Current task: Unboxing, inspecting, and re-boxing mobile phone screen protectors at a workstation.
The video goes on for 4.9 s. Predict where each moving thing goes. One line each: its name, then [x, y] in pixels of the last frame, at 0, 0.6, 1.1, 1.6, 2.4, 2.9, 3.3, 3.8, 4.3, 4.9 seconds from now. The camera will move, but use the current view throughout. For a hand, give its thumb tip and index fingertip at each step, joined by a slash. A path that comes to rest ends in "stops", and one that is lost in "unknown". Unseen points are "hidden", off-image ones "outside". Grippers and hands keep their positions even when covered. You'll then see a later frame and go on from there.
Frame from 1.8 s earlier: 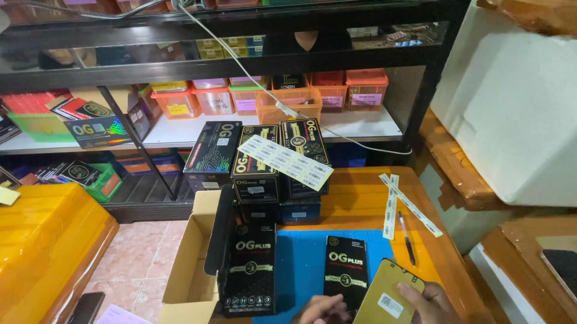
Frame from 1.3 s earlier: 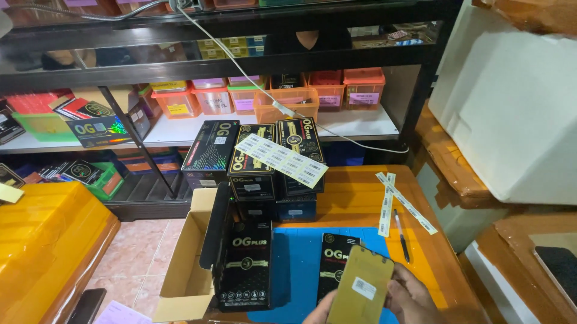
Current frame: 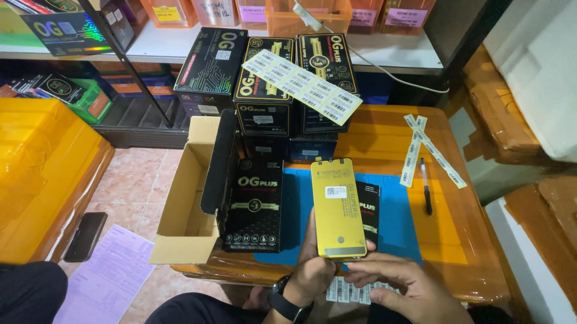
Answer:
left hand: [321, 259]/[335, 200] [317, 259]/[329, 201] [317, 260]/[338, 201] [332, 243]/[337, 199] [331, 242]/[333, 200] [329, 241]/[329, 200] [338, 247]/[331, 199] [333, 239]/[331, 199] [339, 239]/[337, 201] [353, 245]/[345, 204]
right hand: [365, 289]/[346, 264] [364, 290]/[347, 267] [358, 294]/[339, 268] [357, 294]/[336, 269] [356, 284]/[342, 271] [369, 280]/[357, 243] [378, 272]/[366, 236] [378, 265]/[367, 234] [346, 269]/[369, 209] [355, 266]/[379, 210]

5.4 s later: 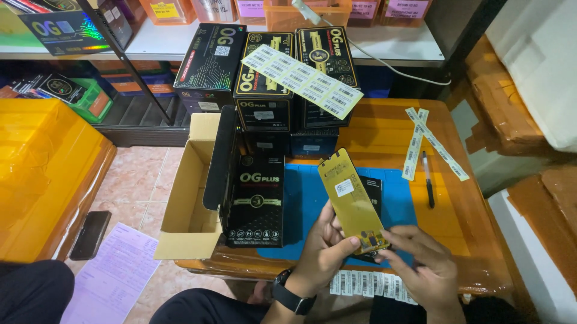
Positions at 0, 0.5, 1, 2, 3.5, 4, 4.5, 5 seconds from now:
phone display panel with gold back: [352, 201] [353, 209] [373, 222] [403, 269] [385, 210] [386, 213] [373, 235] [346, 269]
left hand: [358, 238]/[351, 191] [356, 241]/[361, 197] [368, 250]/[380, 212] [376, 268]/[392, 235] [369, 244]/[365, 207] [389, 265]/[391, 232] [397, 306]/[404, 295] [360, 282]/[365, 275]
right hand: [383, 259]/[384, 234] [378, 264]/[371, 265] [378, 262]/[371, 259] [437, 301]/[437, 284] [383, 230]/[412, 186] [394, 229]/[392, 197] [376, 253]/[361, 206] [357, 293]/[335, 239]

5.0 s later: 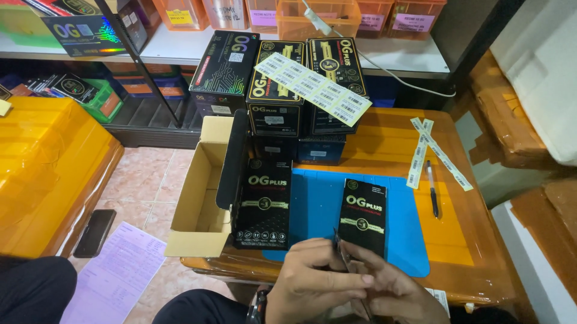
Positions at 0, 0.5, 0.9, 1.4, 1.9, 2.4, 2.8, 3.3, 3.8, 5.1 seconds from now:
phone display panel with gold back: [352, 274] [361, 254] [413, 233] [413, 234] [406, 219] [407, 221] [405, 216] [405, 210] [404, 213] [392, 218]
clear OG Plus protective film: hidden hidden hidden hidden [406, 219] [404, 223] [380, 226] [346, 267] [407, 265] [390, 255]
left hand: [366, 287]/[372, 281] [356, 261]/[363, 238] [363, 268]/[390, 266] [362, 251]/[366, 244] [365, 244]/[362, 248] [369, 250]/[360, 248] [362, 242]/[365, 231] [359, 242]/[356, 242] [352, 237]/[358, 222] [337, 224]/[336, 205]
right hand: [362, 299]/[340, 245] [366, 271]/[364, 216] [406, 243]/[415, 216] [468, 242]/[429, 201] [466, 226]/[465, 213] [435, 227]/[448, 225] [361, 254]/[364, 246] outside/[360, 317] [473, 269]/[474, 271] [453, 267]/[448, 263]

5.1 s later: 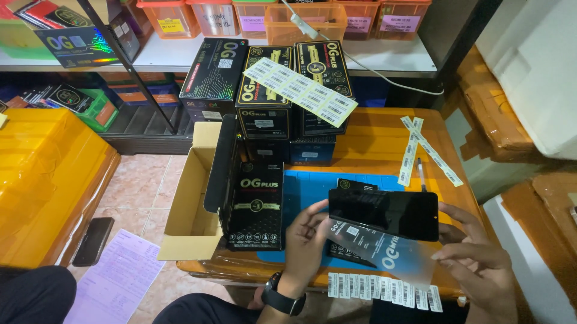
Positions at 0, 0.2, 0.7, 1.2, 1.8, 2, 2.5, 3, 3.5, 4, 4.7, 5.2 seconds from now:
phone display panel with gold back: [383, 213] [383, 213] [384, 216] [384, 228] [380, 233] [382, 236] [388, 240] [393, 243] [404, 242] [415, 267] [410, 266] [407, 246]
clear OG Plus protective film: [382, 249] [382, 247] [384, 216] [384, 227] [380, 232] [382, 234] [385, 235] [391, 227] [401, 229] [412, 246] [413, 257] [409, 246]
left hand: [330, 221]/[329, 203] [329, 220]/[330, 202] [332, 221]/[327, 202] [333, 234]/[344, 213] [327, 220]/[341, 227] [328, 218]/[338, 235] [332, 222]/[343, 226] [336, 224]/[346, 227] [346, 230]/[360, 233] [361, 246]/[372, 250] [361, 245]/[374, 247] [351, 232]/[359, 238]
right hand: [443, 258]/[437, 255] [442, 251]/[437, 251] [458, 233]/[453, 223] [449, 245]/[441, 241] [444, 244]/[439, 242] [446, 242]/[441, 240] [446, 236]/[444, 234] [457, 232]/[451, 230] [465, 231]/[462, 231] [484, 235]/[478, 237] [477, 277]/[483, 268] [487, 258]/[480, 260]

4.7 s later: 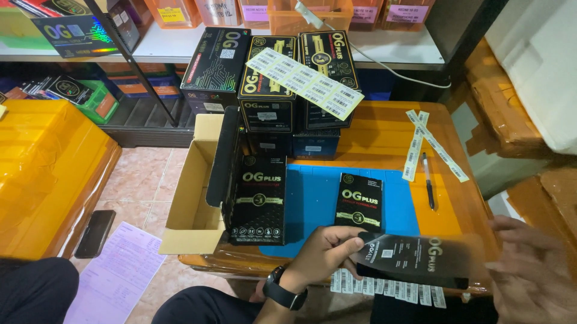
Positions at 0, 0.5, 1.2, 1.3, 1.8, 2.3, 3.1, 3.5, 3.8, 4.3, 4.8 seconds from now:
phone display panel with gold back: [412, 263] [409, 242] [381, 205] [382, 208] [379, 204] [382, 208] [381, 209] [380, 206] [378, 206] [369, 206] [335, 198]
clear OG Plus protective film: [415, 254] [411, 242] [381, 205] [382, 208] [379, 204] [382, 208] [381, 209] [380, 206] [378, 206] [369, 206] hidden
left hand: [363, 242]/[376, 244] [353, 229]/[360, 234] [351, 232]/[347, 226] [350, 233]/[346, 228] [349, 234]/[342, 221] [361, 248]/[361, 227] [361, 249]/[361, 227] [361, 248]/[359, 227] [361, 246]/[359, 225] [353, 235]/[351, 200] [330, 226]/[341, 204]
right hand: [480, 275]/[487, 266] [490, 256]/[483, 258] [357, 275]/[353, 224] [373, 267]/[370, 218] [416, 229]/[423, 196] [373, 251]/[373, 230] [385, 233]/[371, 225] [398, 225]/[373, 213] [383, 233]/[373, 214] [364, 236]/[363, 214] [345, 259]/[339, 227]

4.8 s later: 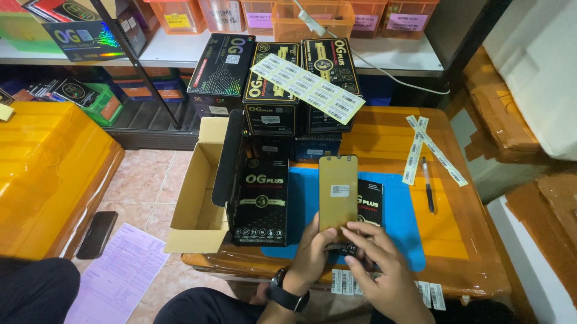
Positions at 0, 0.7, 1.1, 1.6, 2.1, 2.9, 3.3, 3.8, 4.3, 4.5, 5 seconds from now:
phone display panel with gold back: [338, 200] [336, 201] [333, 200] [335, 200] [372, 232] [351, 260] [347, 255] [344, 252] [344, 251] [343, 251] [341, 243]
small white barcode sticker: [437, 296] [437, 296] [437, 296] [437, 296] [437, 296] [437, 296] [437, 296] [439, 296] [466, 306] [400, 283] [341, 250]
left hand: [334, 228]/[344, 207] [341, 246]/[342, 202] [339, 248]/[344, 206] [342, 244]/[346, 202] [350, 275]/[373, 219] [359, 241]/[373, 231] [355, 235]/[372, 233] [348, 231]/[364, 220] [347, 230]/[364, 221] [346, 228]/[364, 226] [340, 225]/[353, 214]
right hand: [348, 260]/[342, 228] [353, 256]/[346, 235] [350, 255]/[344, 235] [351, 251]/[349, 225] [415, 233]/[407, 208] [467, 255]/[442, 236] outside/[440, 305] [466, 322]/[440, 307] [470, 320]/[456, 315] [407, 298]/[424, 309] [340, 256]/[359, 266]

